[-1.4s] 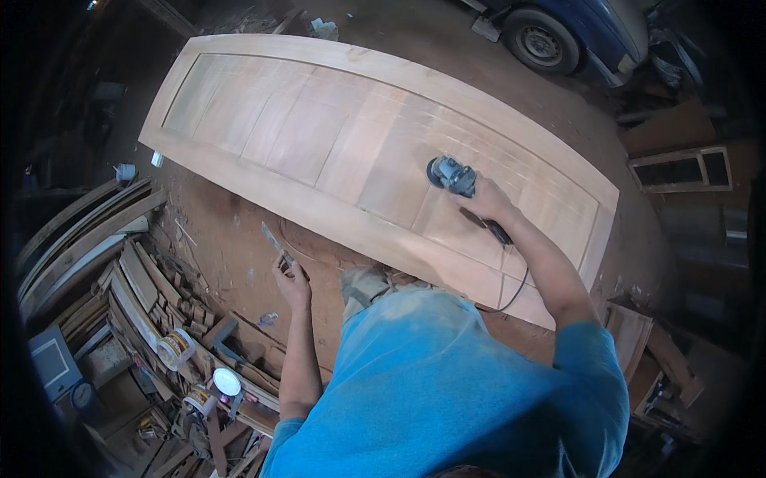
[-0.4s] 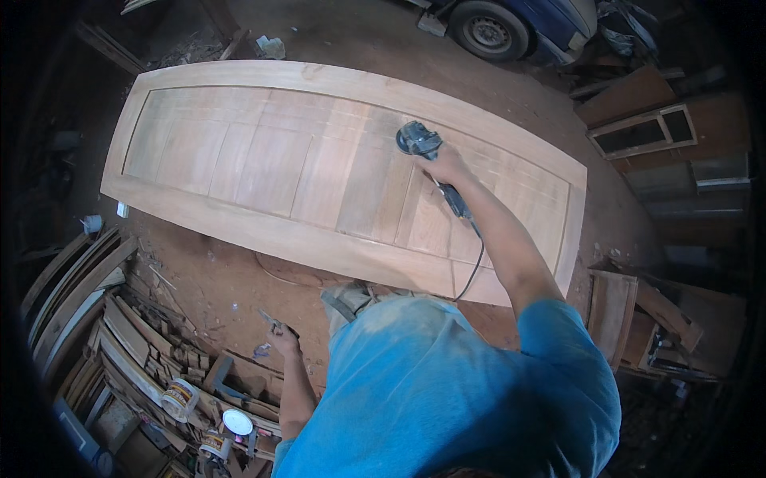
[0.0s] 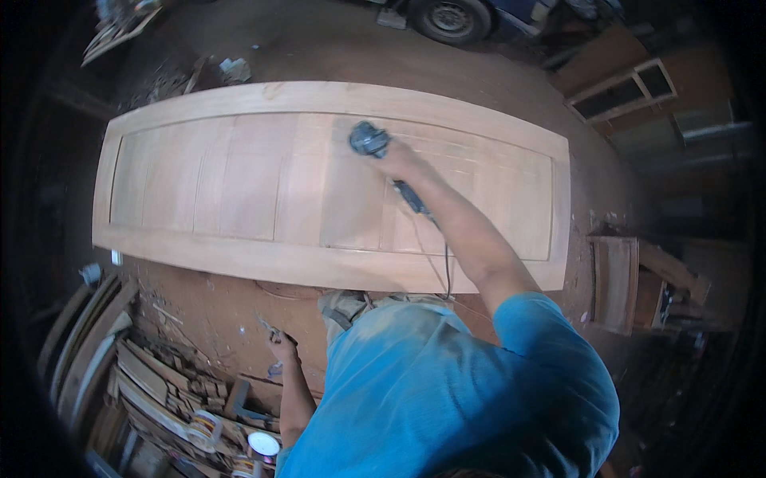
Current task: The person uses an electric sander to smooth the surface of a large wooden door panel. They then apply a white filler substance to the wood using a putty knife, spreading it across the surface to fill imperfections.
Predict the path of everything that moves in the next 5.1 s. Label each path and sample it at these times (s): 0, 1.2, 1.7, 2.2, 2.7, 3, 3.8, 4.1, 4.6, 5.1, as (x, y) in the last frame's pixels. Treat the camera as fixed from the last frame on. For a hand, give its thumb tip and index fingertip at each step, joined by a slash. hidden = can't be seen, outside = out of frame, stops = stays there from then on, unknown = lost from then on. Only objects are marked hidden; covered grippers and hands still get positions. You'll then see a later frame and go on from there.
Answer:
corded electric disc sander: (376, 146) (473, 165) (480, 161) (480, 158) (435, 145) (405, 141) (533, 169) (546, 174) (434, 144) (310, 135)
metal putty knife: (272, 331) (271, 327) (284, 324) (289, 339) (279, 329) (286, 338) (278, 310) (284, 324) (293, 334) (272, 349)
left hand: (283, 332)/(273, 330) (279, 327)/(269, 324) (295, 327)/(283, 324) (300, 341)/(289, 339) (292, 332)/(282, 329) (297, 340)/(286, 337) (288, 313)/(279, 310) (294, 329)/(284, 325) (298, 336)/(290, 335) (275, 347)/(269, 345)
right hand: (369, 163)/(386, 149) (463, 179)/(472, 166) (472, 172)/(482, 161) (471, 168)/(481, 161) (429, 157)/(443, 147) (400, 156)/(413, 140) (523, 173)/(533, 179) (536, 173)/(541, 176) (426, 157)/(437, 151) (300, 150)/(320, 139)

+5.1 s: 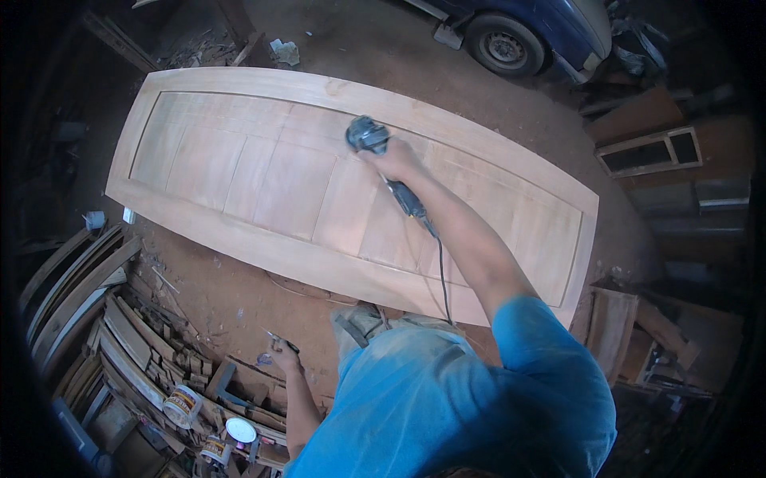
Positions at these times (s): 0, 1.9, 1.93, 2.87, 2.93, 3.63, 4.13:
corded electric disc sander: (375, 141) (334, 88) (324, 86) (380, 95) (390, 98) (307, 87) (437, 124)
metal putty knife: (279, 339) (219, 189) stops
left hand: (283, 338)/(276, 335) (229, 209)/(219, 202) stops
right hand: (363, 154)/(383, 147) (319, 100)/(336, 101) (311, 98)/(328, 98) (364, 105)/(383, 103) (374, 106)/(392, 106) (297, 98)/(322, 93) (423, 129)/(441, 133)

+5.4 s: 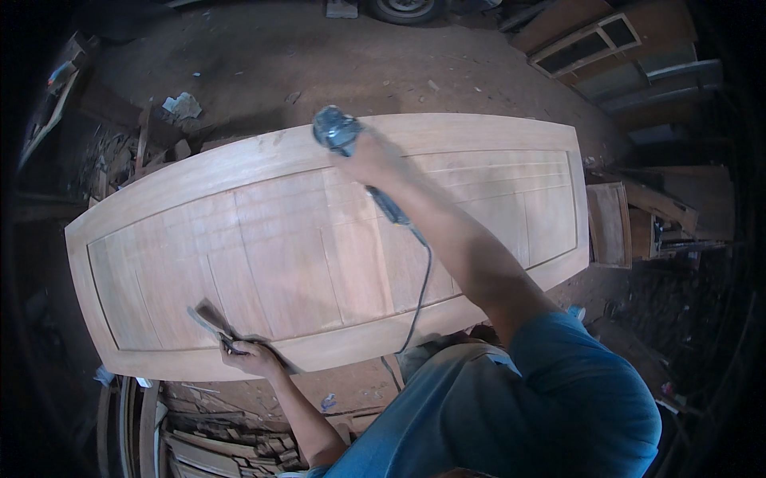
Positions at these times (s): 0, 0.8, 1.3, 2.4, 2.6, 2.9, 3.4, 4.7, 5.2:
corded electric disc sander: (342, 135) (369, 129) (339, 133) (577, 140) (576, 143) (530, 135) (573, 147) (587, 278) (572, 283)
metal putty knife: (215, 331) (213, 331) (212, 329) (330, 406) (343, 394) hidden hidden (361, 365) (362, 376)
left hand: (233, 343)/(221, 343) (232, 344)/(220, 345) (231, 343)/(220, 341) (339, 404)/(329, 408) (351, 394)/(340, 397) (340, 380)/(331, 385) (367, 406)/(358, 412) (368, 369)/(355, 374) (372, 382)/(360, 386)
right hand: (336, 158)/(356, 143) (360, 150)/(377, 142) (340, 160)/(354, 147) (571, 142)/(571, 143) (571, 147)/(571, 146) (531, 154)/(530, 143) (570, 157)/(569, 154) (586, 288)/(586, 280) (572, 295)/(574, 285)

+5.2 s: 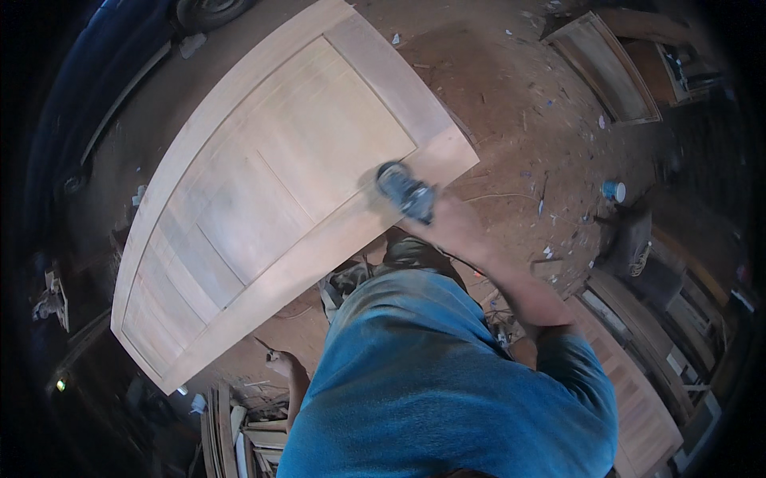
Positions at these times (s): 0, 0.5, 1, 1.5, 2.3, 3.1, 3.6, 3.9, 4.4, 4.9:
corded electric disc sander: (414, 200) (476, 180) (421, 230) (374, 267) (498, 178) (347, 280) (235, 342) (209, 355) (184, 364) (175, 382)
metal putty knife: (266, 348) (277, 348) (280, 364) (275, 379) (300, 392) (302, 399) (314, 427) (337, 436) (347, 424) (270, 432)
left hand: (273, 352)/(271, 356) (281, 351)/(280, 355) (286, 371)/(284, 372) (274, 382)/(279, 382) (300, 395)/(300, 396) (309, 404)/(307, 403) (317, 429)/(319, 429) (337, 435)/(341, 430) (345, 420)/(348, 415) (272, 430)/(275, 429)
right hand: (410, 223)/(434, 199) (466, 192)/(480, 184) (416, 253)/(439, 223) (364, 289)/(386, 261) (479, 192)/(493, 181) (344, 299)/(354, 276) (241, 355)/(241, 336) (218, 366)/(217, 352) (190, 372)/(186, 357) (180, 388)/(175, 375)

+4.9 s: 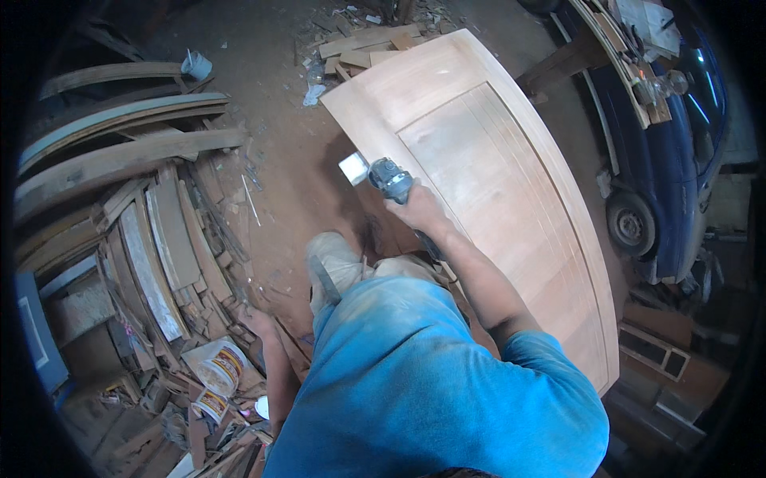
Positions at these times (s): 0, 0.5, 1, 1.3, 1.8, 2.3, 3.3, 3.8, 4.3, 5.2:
corded electric disc sander: (395, 183) (343, 114) (398, 70) (361, 106) (468, 46) (487, 67) (377, 145) (450, 183) (505, 209) (519, 295)
metal putty knife: (237, 300) (235, 257) (223, 201) (219, 168) (214, 151) (227, 155) (246, 126) (259, 112) (251, 131) (344, 75)
left hand: (250, 312)/(246, 309) (240, 263)/(241, 264) (217, 188)/(218, 191) (218, 171)/(219, 176) (210, 154)/(212, 160) (225, 157)/(223, 159) (239, 125)/(239, 133) (253, 112)/(255, 122) (248, 126)/(248, 133) (332, 81)/(330, 75)
right hand: (389, 201)/(409, 190) (338, 128)/(362, 120) (381, 81)/(405, 86) (354, 114)/(380, 107) (452, 42)/(467, 56) (469, 64)/(482, 79) (363, 155)/(395, 155) (433, 174)/(445, 194) (490, 206)/(496, 217) (513, 301)/(505, 287)

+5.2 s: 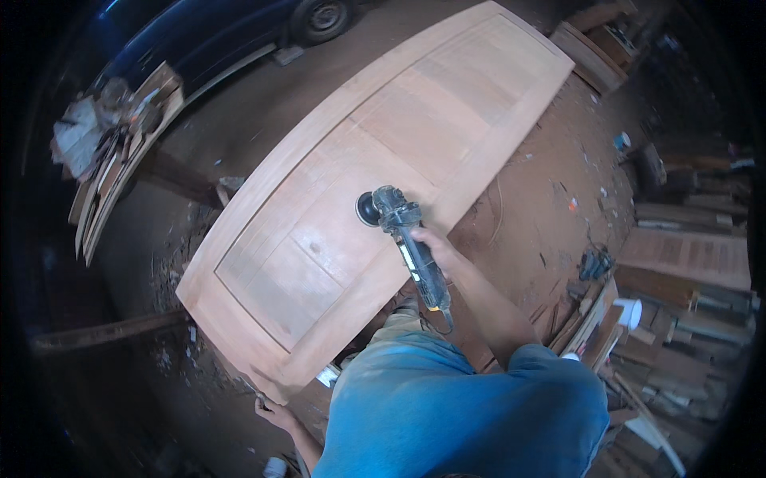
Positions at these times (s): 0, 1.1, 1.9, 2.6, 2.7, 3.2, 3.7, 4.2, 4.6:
corded electric disc sander: (403, 225) (477, 386) (530, 408) (539, 454) (533, 446) (532, 423) (541, 431) stops
metal putty knife: (254, 390) (319, 311) (436, 320) (472, 331) (475, 328) (483, 339) (473, 331) (471, 344) (511, 369)
thin triangular wooden board: hidden hidden hidden hidden hidden hidden hidden (556, 387) (576, 395)
left hand: (262, 400)/(257, 399) (302, 332)/(300, 319) (419, 336)/(420, 325) (461, 342)/(461, 333) (463, 340)/(464, 332) (475, 352)/(474, 345) (465, 341)/(464, 333) (460, 360)/(460, 353) (505, 379)/(500, 378)
right hand: (410, 237)/(398, 240) (459, 397)/(457, 396) (513, 412)/(513, 413) (528, 451)/(530, 457) (522, 444)/(524, 452) (515, 424)/(520, 430) (542, 430)/(536, 430) (567, 385)/(564, 389) (574, 405)/(573, 401)

